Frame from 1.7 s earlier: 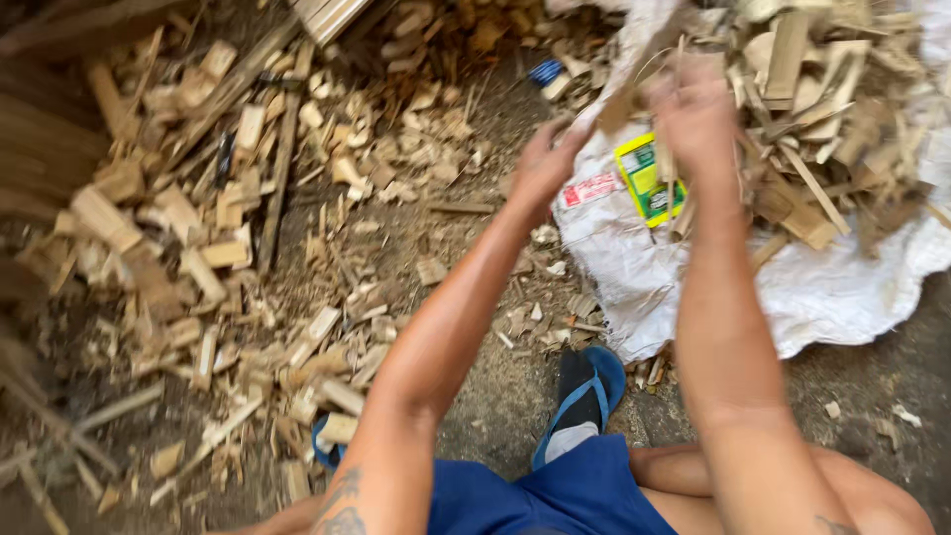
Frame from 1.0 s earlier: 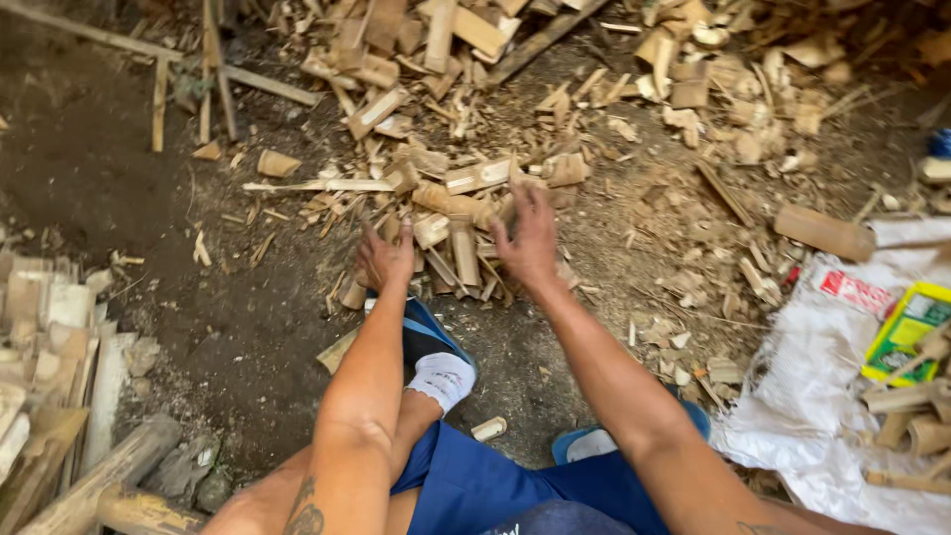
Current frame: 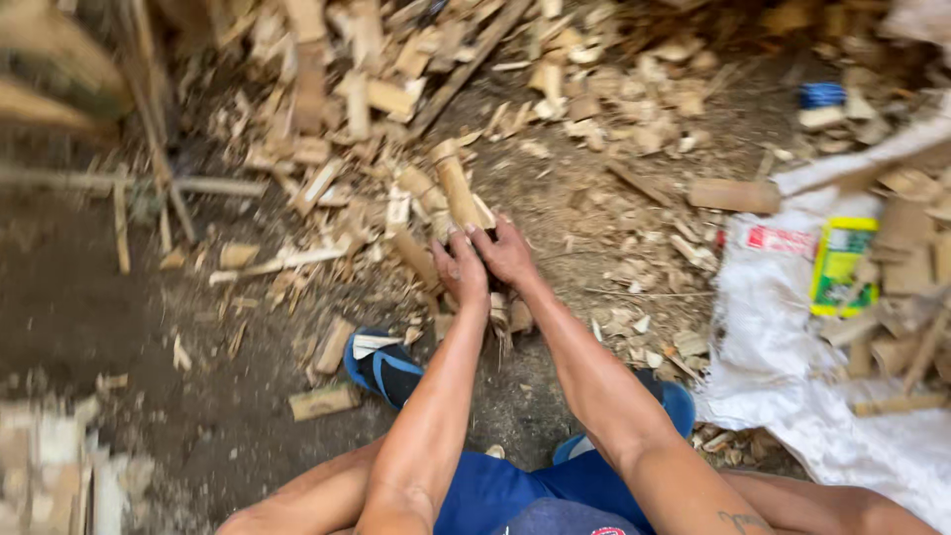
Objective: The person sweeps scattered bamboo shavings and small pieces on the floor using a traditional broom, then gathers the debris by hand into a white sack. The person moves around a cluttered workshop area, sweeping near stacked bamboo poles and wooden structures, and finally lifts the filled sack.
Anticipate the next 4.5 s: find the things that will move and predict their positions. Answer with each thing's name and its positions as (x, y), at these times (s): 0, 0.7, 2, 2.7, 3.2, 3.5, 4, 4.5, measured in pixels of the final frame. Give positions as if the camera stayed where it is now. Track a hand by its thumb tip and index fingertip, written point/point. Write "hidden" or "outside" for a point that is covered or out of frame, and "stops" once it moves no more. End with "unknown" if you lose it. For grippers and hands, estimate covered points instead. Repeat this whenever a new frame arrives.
bunch of chunky bamboo offcuts: (449, 208) outside hidden hidden hidden hidden hidden hidden
small bunch of short bamboo pieces: hidden (560, 273) (516, 234) outside stops
handful of flat bamboo scraps: hidden hidden (430, 198) (430, 198) (433, 192) (417, 182) (408, 167) (834, 178)
left hand: (454, 229)/(439, 228) (714, 199)/(689, 170) (515, 242)/(500, 231) (775, 233)/(761, 201) (407, 221)/(365, 211) (413, 206)/(373, 199) (411, 195)/(406, 183) (795, 220)/(791, 177)
right hand: (475, 229)/(484, 219) (947, 222)/outside (531, 248)/(550, 235) (899, 194)/(947, 177) (538, 173)/(579, 150) (439, 168)/(457, 132) (418, 191)/(423, 166) (817, 215)/(849, 183)

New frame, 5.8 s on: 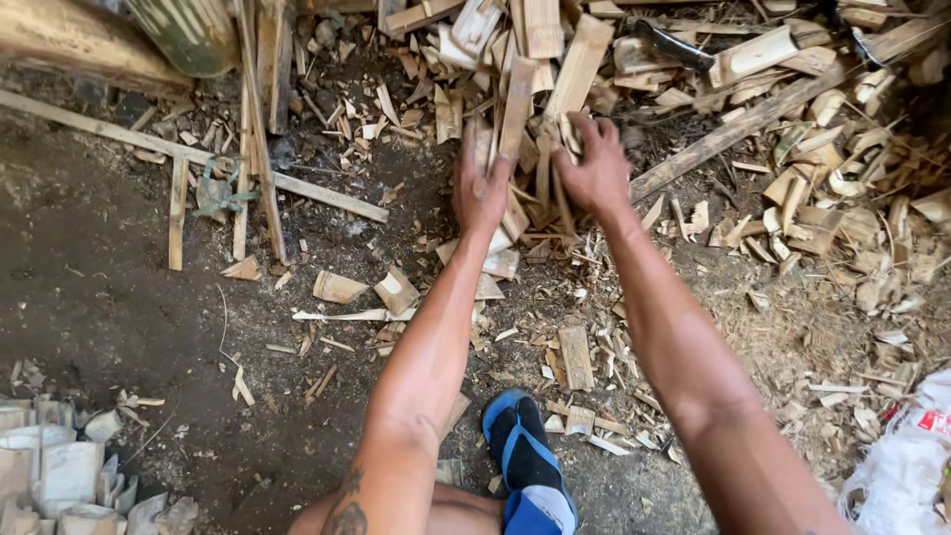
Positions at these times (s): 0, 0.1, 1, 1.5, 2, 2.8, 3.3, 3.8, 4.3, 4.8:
white woven sack: (909, 468) (909, 468) (909, 468) (909, 468) (909, 468) outside outside (932, 411) outside outside
bunch of long bamboo slats: (523, 156) (526, 159) (597, 268) (937, 458) outside hidden hidden hidden hidden hidden
left hand: (508, 155)/(466, 122) (514, 165)/(478, 131) (575, 236)/(555, 207) (936, 417)/(914, 374) outside outside outside outside outside unknown
right hand: (561, 150)/(579, 115) (547, 147)/(575, 115) (613, 237)/(619, 206) outside outside outside outside outside outside unknown

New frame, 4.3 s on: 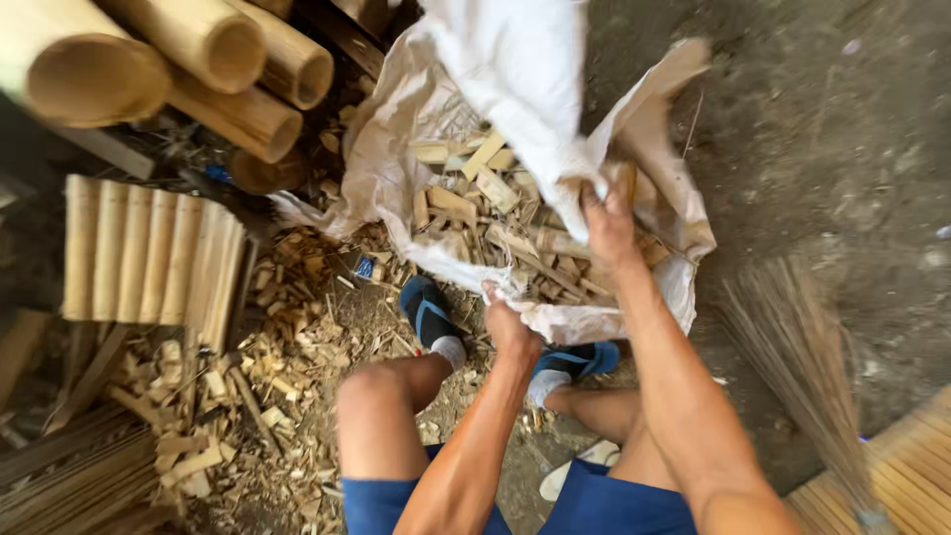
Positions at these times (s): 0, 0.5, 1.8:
white woven sack: (520, 193) (578, 194) (696, 191)
left hand: (491, 287)/(513, 283) (646, 307)/(706, 286) outside/(584, 59)
right hand: (591, 185)/(594, 170) (812, 245)/(796, 162) outside

